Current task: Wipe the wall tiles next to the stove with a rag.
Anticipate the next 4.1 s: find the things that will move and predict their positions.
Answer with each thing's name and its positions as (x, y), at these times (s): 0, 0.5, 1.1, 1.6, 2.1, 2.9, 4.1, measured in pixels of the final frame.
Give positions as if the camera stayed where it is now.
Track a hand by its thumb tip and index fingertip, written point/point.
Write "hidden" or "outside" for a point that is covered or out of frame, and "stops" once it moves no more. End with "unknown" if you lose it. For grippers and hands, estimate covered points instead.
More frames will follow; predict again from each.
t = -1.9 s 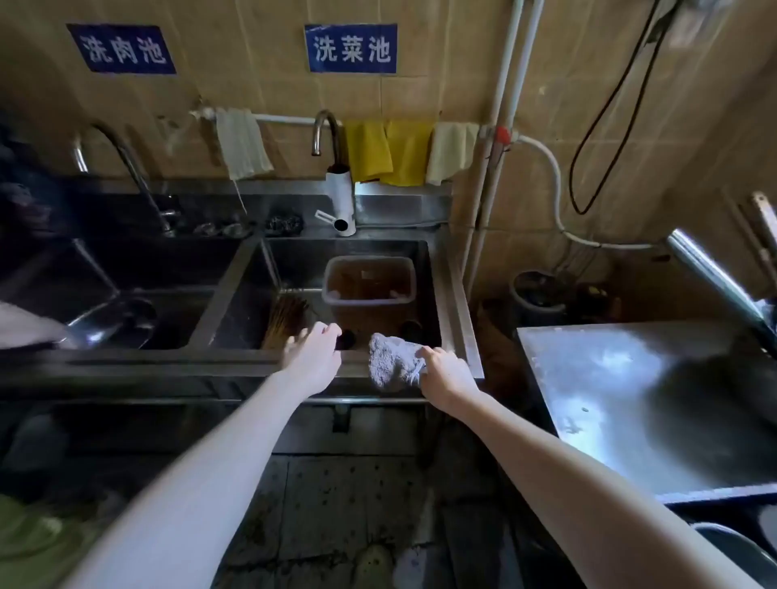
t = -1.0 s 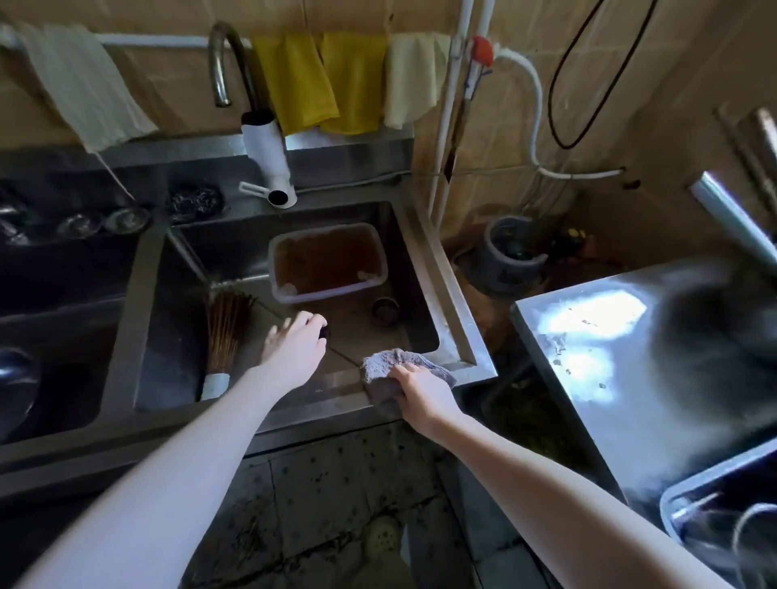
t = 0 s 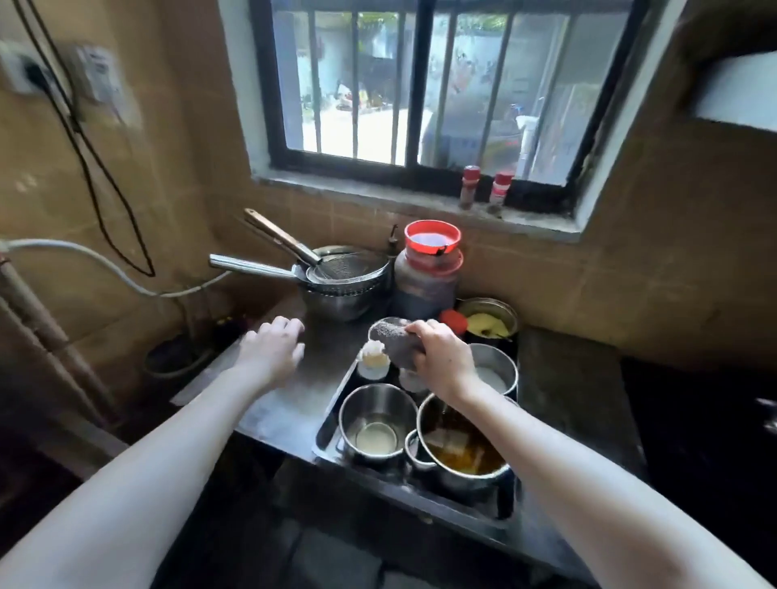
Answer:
gray rag: (398, 341) (588, 340) (707, 347) outside outside (763, 222) (730, 214)
left hand: (303, 341)/(298, 326) (493, 313)/(493, 299) (590, 293)/(586, 281) (644, 295)/(640, 279) (684, 285)/(675, 270) (680, 299)/(670, 284) (643, 312)/(634, 304)
right hand: (416, 354)/(406, 331) (612, 354)/(601, 334) (730, 352)/(720, 337) outside outside outside (750, 202)/(736, 192)

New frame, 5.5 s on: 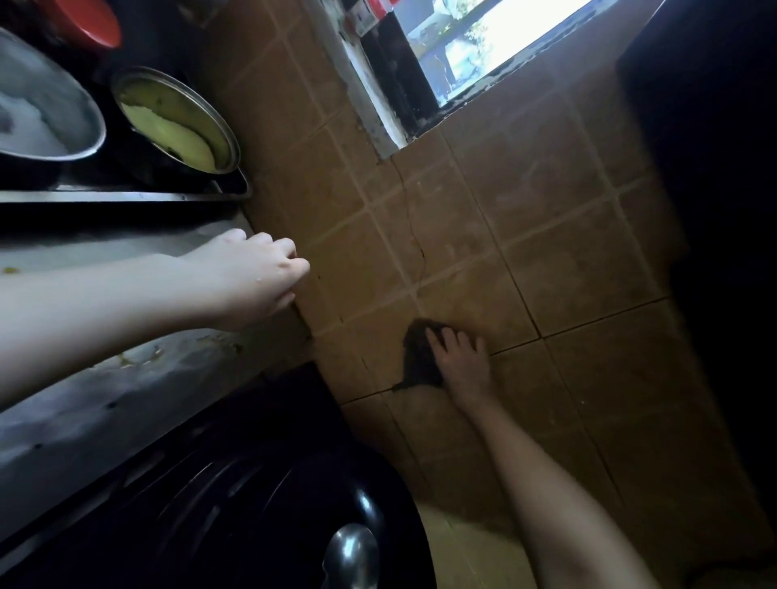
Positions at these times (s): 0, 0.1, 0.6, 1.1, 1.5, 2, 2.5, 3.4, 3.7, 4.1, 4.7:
gray rag: (422, 355) (448, 317) (405, 338) (471, 306) (423, 367) (384, 359) (352, 383) (312, 240) (276, 230) (301, 301) (324, 295)
left hand: (308, 284)/(304, 267) (313, 286)/(309, 270) (281, 284)/(281, 267) (287, 279)/(285, 260) (307, 338)/(302, 317) (302, 362)/(300, 338) (257, 360)/(257, 338) (189, 294)/(189, 277) (161, 275)/(163, 261) (164, 282)/(169, 267) (202, 301)/(205, 288)
right hand: (441, 368)/(432, 330) (470, 333)/(471, 289) (423, 346)/(409, 314) (495, 323)/(491, 288) (439, 371)/(428, 345) (405, 362)/(396, 342) (384, 421)/(379, 412) (331, 239)/(323, 219) (288, 237)/(279, 217) (314, 304)/(310, 296) (340, 294)/(336, 289)

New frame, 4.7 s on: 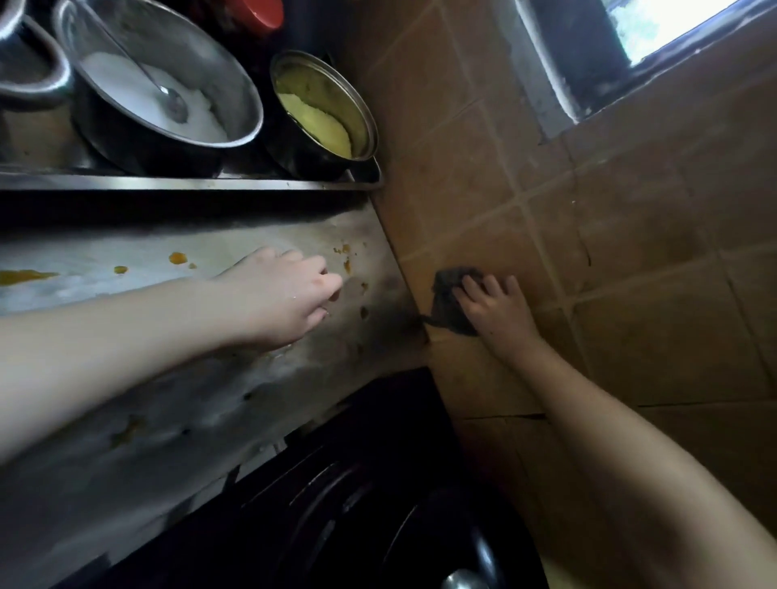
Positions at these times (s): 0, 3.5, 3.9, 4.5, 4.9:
gray rag: (454, 300) hidden (623, 578) (759, 475) (586, 525)
left hand: (338, 301)/(340, 285) outside/(627, 573) outside/(595, 563) (581, 553)/(573, 517) (553, 547)/(551, 517)

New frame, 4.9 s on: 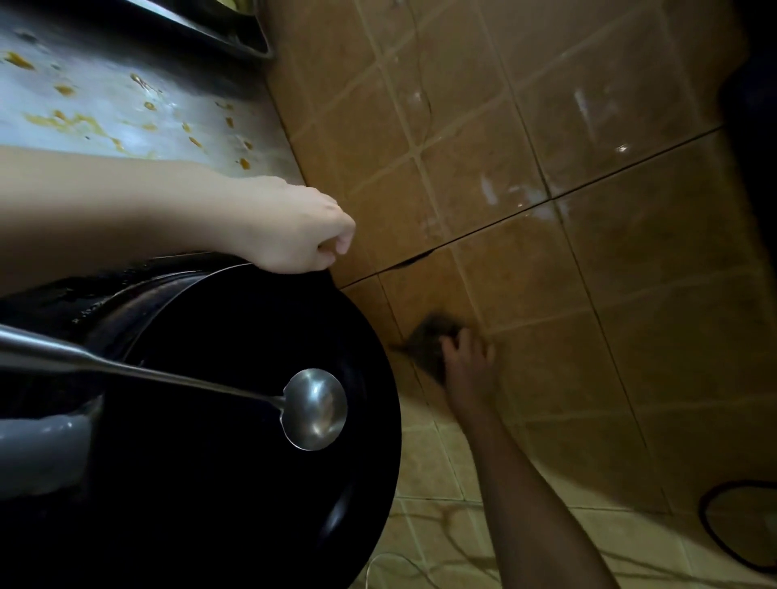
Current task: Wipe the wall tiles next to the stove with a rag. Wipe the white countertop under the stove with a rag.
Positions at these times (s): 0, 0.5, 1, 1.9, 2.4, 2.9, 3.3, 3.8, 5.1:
gray rag: (432, 346) (425, 380) (560, 308) (532, 266) (520, 339) outside outside outside outside
left hand: (342, 252)/(350, 245) (333, 251)/(343, 247) (354, 237)/(364, 234) (139, 11)/(175, 26) outside/(182, 33) (380, 398)/(407, 393) outside outside outside
right hand: (445, 375)/(444, 355) (446, 410)/(443, 391) (583, 335)/(592, 302) (563, 278)/(567, 246) (559, 373)/(572, 319) outside outside outside outside

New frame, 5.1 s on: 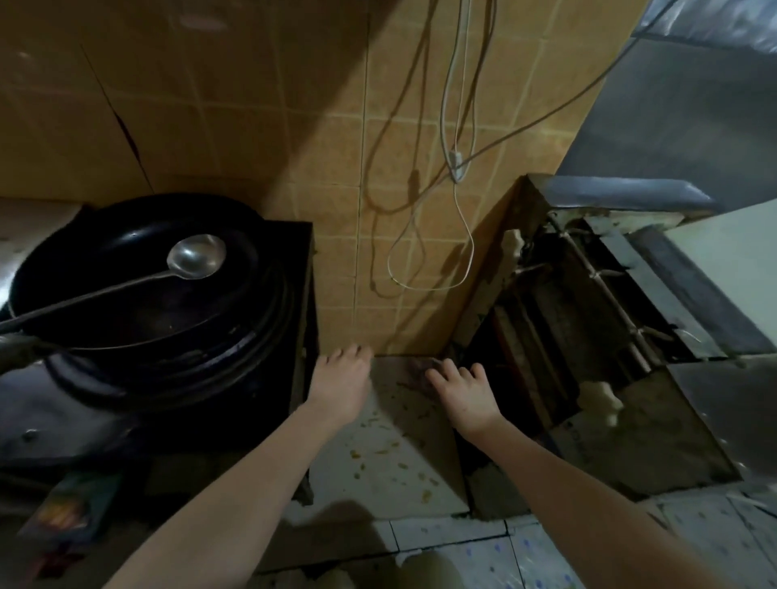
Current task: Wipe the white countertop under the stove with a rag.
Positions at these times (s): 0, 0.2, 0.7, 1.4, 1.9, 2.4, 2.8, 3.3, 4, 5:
gray rag: (425, 374) (423, 388) (412, 405) (380, 398) (357, 386) (356, 381) (379, 379) (416, 377) (363, 395) (396, 405)
left hand: (362, 370)/(366, 352) (368, 385)/(375, 365) (367, 414)/(370, 397) (340, 429)/(343, 417) (332, 423)/(333, 409) (343, 431)/(336, 420) (346, 436)/(344, 425) (345, 420)/(344, 409) (337, 428)/(337, 418) (341, 440)/(341, 432)
right hand: (445, 395)/(429, 370) (445, 402)/(431, 378) (428, 417)/(417, 398) (390, 407)/(382, 393) (368, 387)/(363, 377) (360, 396)/(354, 381) (383, 388)/(378, 381) (417, 390)/(414, 380) (371, 408)/(364, 398) (396, 420)/(391, 409)

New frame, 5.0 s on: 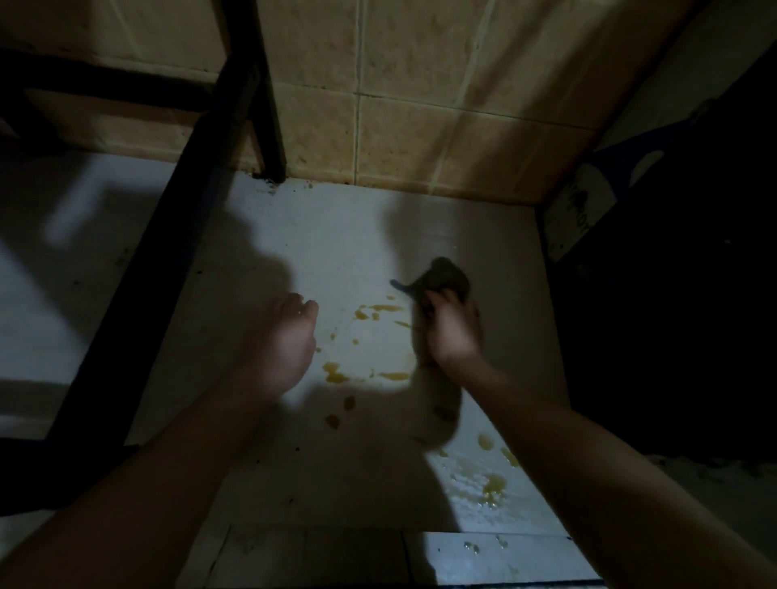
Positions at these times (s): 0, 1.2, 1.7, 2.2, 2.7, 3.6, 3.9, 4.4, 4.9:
gray rag: (441, 283) (445, 340) (339, 331) (419, 354) (356, 377) (326, 338) (342, 345) (505, 329) (361, 375)
left hand: (301, 336)/(307, 319) (301, 385)/(311, 362) (287, 381)/(296, 360) (288, 391)/(296, 373) (274, 398)/(283, 375) (262, 417)/(275, 387) (271, 410)/(283, 377) (282, 410)/(292, 388) (278, 396)/(290, 365)
right hand: (438, 313)/(428, 292) (440, 367)/(431, 348) (342, 374)/(326, 359) (433, 388)/(416, 372) (352, 412)/(341, 394) (323, 376)/(312, 364) (350, 381)/(338, 367) (502, 357)/(497, 341) (375, 410)/(357, 399)

